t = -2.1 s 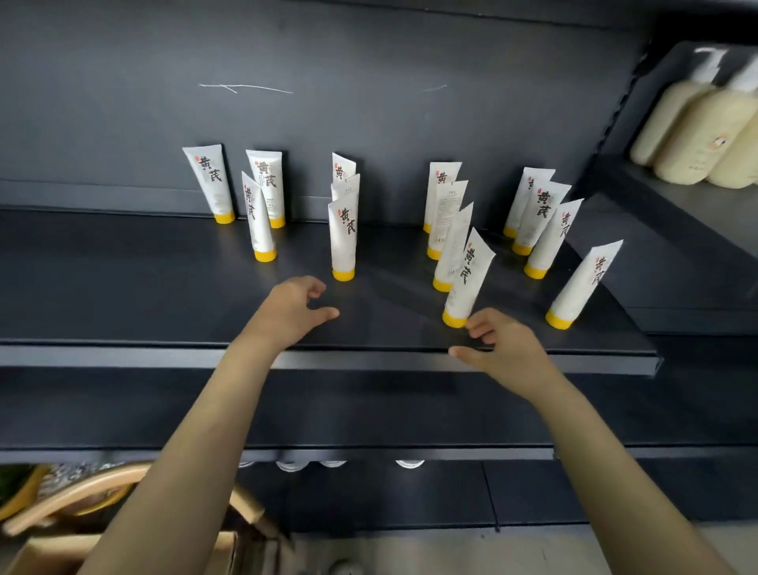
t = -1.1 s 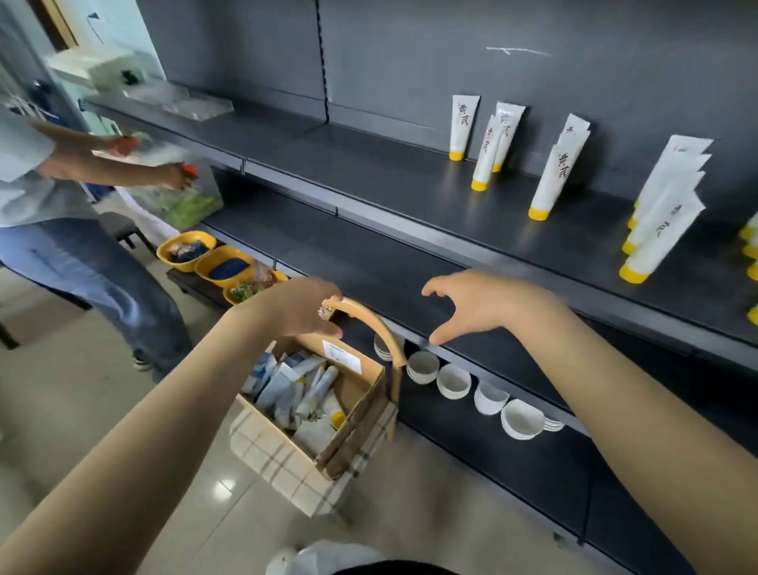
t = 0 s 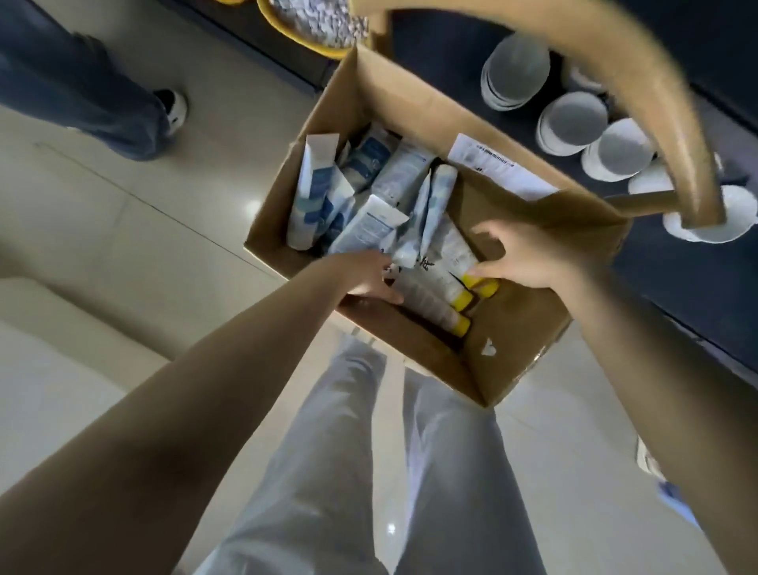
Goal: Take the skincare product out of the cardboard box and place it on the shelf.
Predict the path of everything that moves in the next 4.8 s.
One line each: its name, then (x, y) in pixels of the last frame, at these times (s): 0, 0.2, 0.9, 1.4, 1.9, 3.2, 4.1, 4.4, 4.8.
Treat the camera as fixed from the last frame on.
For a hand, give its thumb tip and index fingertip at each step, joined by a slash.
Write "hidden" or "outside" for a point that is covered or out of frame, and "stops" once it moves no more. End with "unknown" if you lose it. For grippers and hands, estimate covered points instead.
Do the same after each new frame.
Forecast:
white tube with yellow cap: (462, 255) (458, 253) (469, 255) (486, 257) outside hidden hidden hidden hidden
white tube with yellow cap: (429, 305) (428, 304) (430, 310) (416, 299) (493, 282) hidden hidden hidden hidden
left hand: (404, 300)/(394, 264) (409, 296)/(393, 271) (410, 300)/(403, 288) (422, 280)/(411, 278) (508, 194)/(469, 210) unknown
right hand: (467, 273)/(473, 230) (451, 267)/(459, 233) (463, 266)/(465, 242) (486, 260)/(483, 235) outside unknown

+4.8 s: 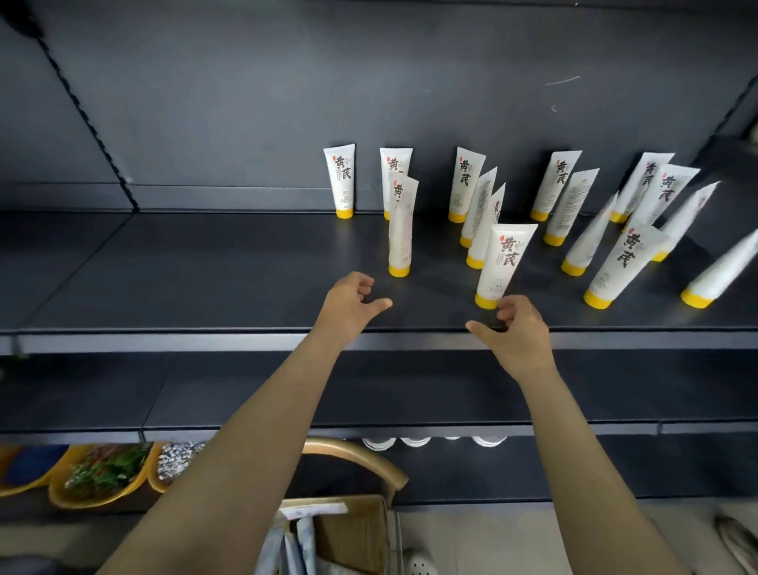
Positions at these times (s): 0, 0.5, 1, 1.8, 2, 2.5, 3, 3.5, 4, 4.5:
white tube with yellow cap: outside outside outside outside outside outside outside outside outside (243, 493)
white tube with yellow cap: outside outside outside outside outside outside outside outside (346, 569) (369, 463)
pale blue and white tube: (310, 553) (310, 553) (310, 553) (308, 538) (301, 532) (298, 558) (292, 557) (290, 559) outside outside
left hand: (390, 300)/(373, 284) (293, 451)/(301, 397) outside/(257, 535) outside/(321, 533) outside/(315, 556) outside outside outside (304, 562)/(302, 567) (252, 469)/(251, 467)
right hand: (468, 324)/(495, 305) (366, 478)/(361, 405) outside/(326, 503) outside/(344, 559) outside/(343, 555) outside/(343, 567) outside outside outside/(330, 564) (348, 472)/(352, 458)

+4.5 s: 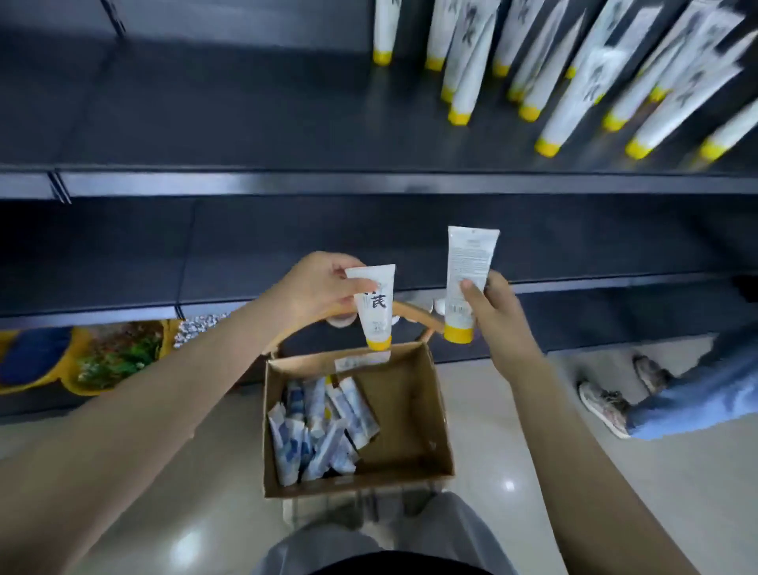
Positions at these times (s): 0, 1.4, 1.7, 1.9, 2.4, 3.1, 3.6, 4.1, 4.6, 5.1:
white tube with yellow cap: (374, 305) (433, 101) (422, 97) (399, 72) (396, 31) (395, 38) stops
white tube with yellow cap: (468, 282) (499, 103) (495, 101) (489, 97) (487, 101) stops
left hand: (373, 289)/(373, 286) (434, 118)/(419, 91) (425, 130)/(409, 103) (407, 101)/(384, 75) (400, 63)/(383, 45) (399, 131)/(385, 110) (365, 248)/(370, 206) (336, 405)/(328, 368) (336, 428)/(318, 395) (338, 425)/(328, 399)
right hand: (464, 283)/(460, 276) (472, 140)/(496, 120) (472, 137)/(487, 114) (463, 138)/(478, 114) (462, 144)/(474, 120) (468, 161)/(491, 143) (427, 264)/(414, 219) (402, 400)/(388, 362) (371, 425)/(358, 388) (346, 416)/(332, 386)

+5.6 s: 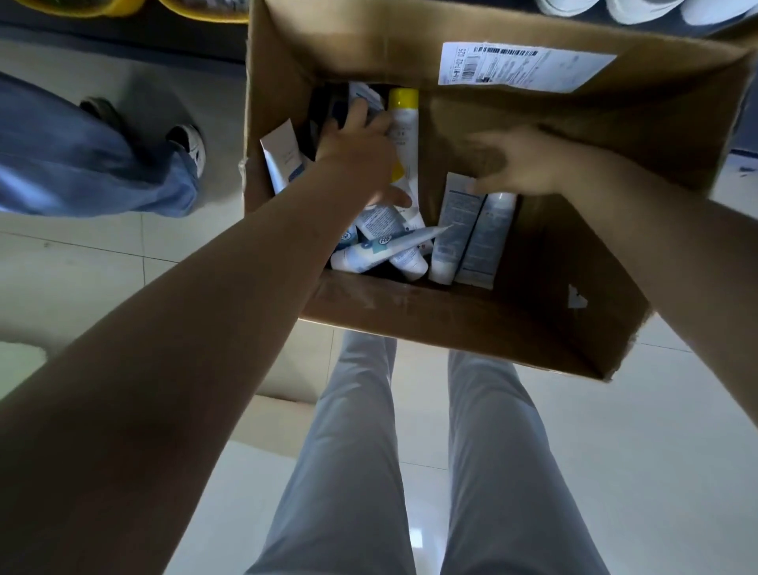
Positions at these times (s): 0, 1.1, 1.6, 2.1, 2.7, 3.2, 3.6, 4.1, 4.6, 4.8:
white tube with yellow cap: (406, 204) (414, 216) (411, 215) (412, 218) (527, 256) hidden hidden hidden hidden hidden
white tube with yellow cap: (405, 140) (402, 166) (400, 170) (418, 185) hidden hidden hidden hidden hidden hidden
left hand: (412, 205)/(382, 145) (407, 205)/(391, 179) (402, 204)/(390, 183) (405, 206)/(396, 176) (532, 215)/(488, 149) unknown
right hand: (468, 191)/(465, 134) (408, 142)/(414, 131) (393, 151)/(392, 130) (421, 161)/(429, 128) outside unknown

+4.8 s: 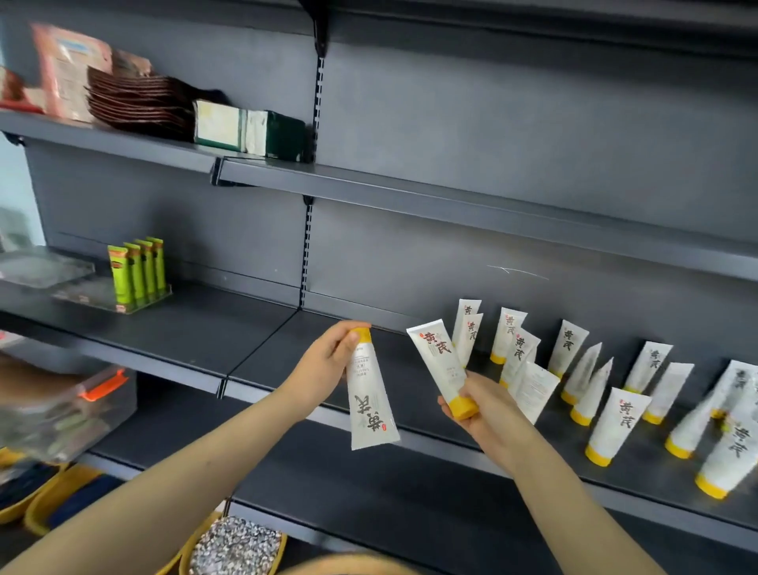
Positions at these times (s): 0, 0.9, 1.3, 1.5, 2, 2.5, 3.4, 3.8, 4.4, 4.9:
white tube with yellow cap: (370, 391) (399, 375) (407, 380) (407, 384) (407, 371) (459, 384) (473, 388) stops
white tube with yellow cap: (442, 368) (466, 362) (464, 357) (467, 356) stops
left hand: (357, 332)/(372, 328) (400, 328)/(407, 319) (415, 342)/(423, 328) (427, 359)/(427, 332) (398, 337)/(390, 326) (436, 386)/(430, 378) (421, 383)/(420, 357) (430, 426)/(433, 390) outside outside
right hand: (457, 388)/(447, 367) (456, 376)/(471, 365) (455, 371)/(469, 360) (461, 370)/(475, 358) (452, 383)/(454, 383) (480, 355)/(477, 353) (475, 371)/(472, 345) (491, 458)/(484, 408) outside outside

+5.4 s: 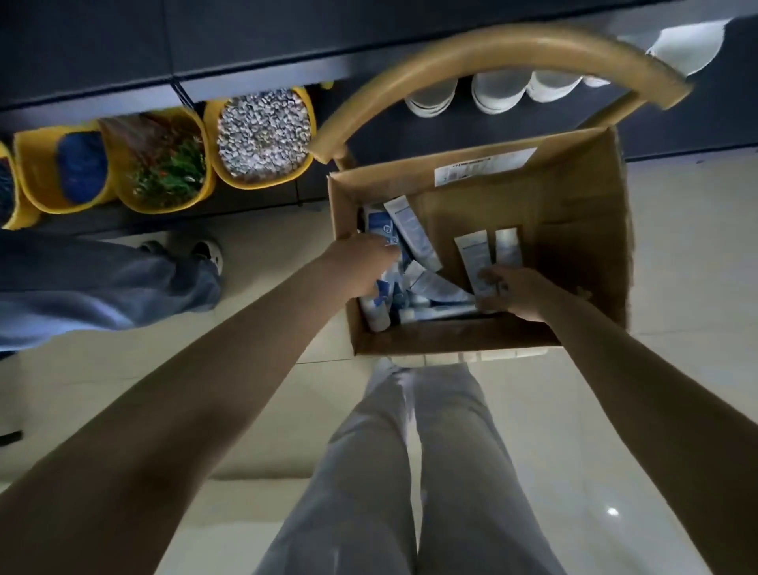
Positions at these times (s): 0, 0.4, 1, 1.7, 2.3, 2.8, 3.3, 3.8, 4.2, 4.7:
white and blue tube: (388, 279) (388, 280) (406, 286) outside hidden hidden hidden hidden hidden hidden
white and blue tube: (436, 286) (431, 283) (482, 251) outside hidden hidden hidden hidden hidden hidden
left hand: (372, 288)/(391, 252) (381, 274)/(377, 253) (403, 268)/(399, 262) outside unknown
right hand: (473, 301)/(478, 272) (443, 290)/(442, 272) (487, 254)/(487, 249) outside unknown

